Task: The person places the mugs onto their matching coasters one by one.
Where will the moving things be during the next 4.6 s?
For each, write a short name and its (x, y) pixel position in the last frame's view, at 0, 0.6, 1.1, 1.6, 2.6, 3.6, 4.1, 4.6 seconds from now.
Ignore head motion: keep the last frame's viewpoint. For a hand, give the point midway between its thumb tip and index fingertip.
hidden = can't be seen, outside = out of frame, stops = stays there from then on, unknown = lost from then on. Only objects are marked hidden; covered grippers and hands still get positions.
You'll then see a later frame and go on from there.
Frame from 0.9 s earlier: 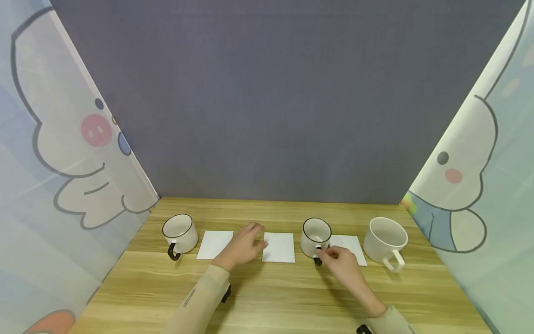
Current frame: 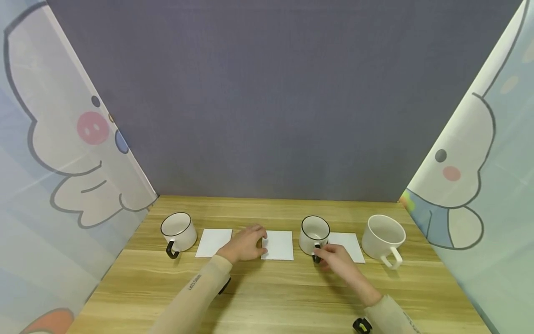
small white mug with black rim and handle: (315, 235) (315, 235) (314, 234) (315, 234) (317, 230) (311, 226) (307, 224) (303, 223)
right hand: (318, 259) (314, 258) (314, 258) (315, 256) (314, 255) (307, 250) (302, 248) (297, 246)

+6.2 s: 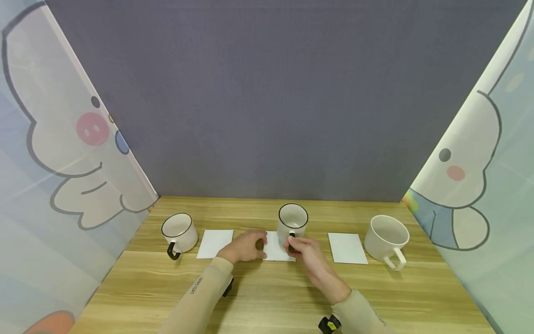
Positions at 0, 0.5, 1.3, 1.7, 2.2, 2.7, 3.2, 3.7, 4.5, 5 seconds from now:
small white mug with black rim and handle: (292, 224) (288, 224) (284, 228) (282, 229) stops
right hand: (285, 246) (281, 246) (277, 248) (275, 250) (272, 253) (272, 254) (277, 254) (288, 255) (310, 250) (325, 245)

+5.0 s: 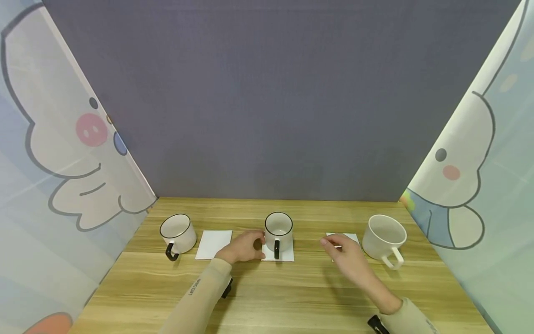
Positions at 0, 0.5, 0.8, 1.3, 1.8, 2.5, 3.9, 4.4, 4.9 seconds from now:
right hand: (323, 245) (337, 238) (351, 235) (369, 235) (382, 238) (401, 238) (405, 256) (397, 257) (398, 257)

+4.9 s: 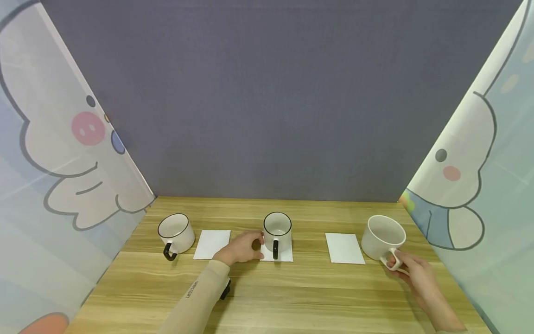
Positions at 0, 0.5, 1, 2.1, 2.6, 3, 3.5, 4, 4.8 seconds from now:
left hand: (261, 257) (262, 257) (260, 252) (256, 230) (264, 219) (274, 217) (286, 218) (303, 218) (318, 220)

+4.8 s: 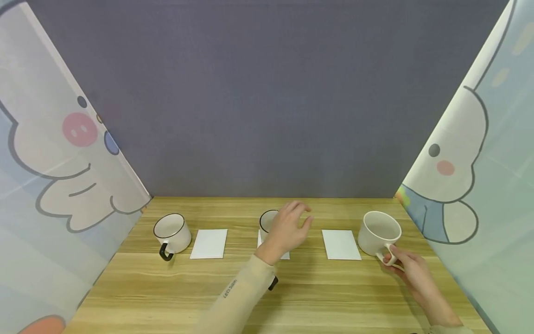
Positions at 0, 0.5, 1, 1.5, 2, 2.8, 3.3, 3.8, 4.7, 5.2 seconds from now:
left hand: (314, 218) (324, 220) (329, 224) (334, 229) (333, 234) (332, 253) stops

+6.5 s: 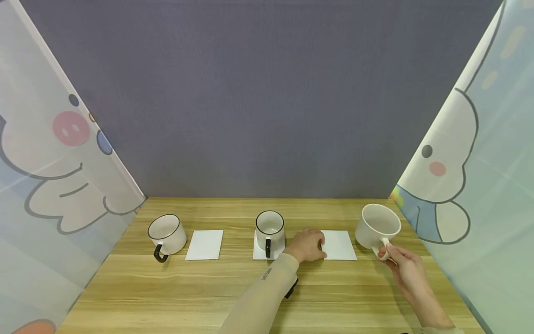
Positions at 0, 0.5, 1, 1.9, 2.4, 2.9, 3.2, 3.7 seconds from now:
large cream mug: (378, 227) (377, 225) (371, 225) (361, 226) (356, 227) (350, 227) (347, 228) (343, 229)
right hand: (388, 253) (387, 251) (381, 251) (368, 251) (362, 252) (356, 252) (352, 252) (348, 252)

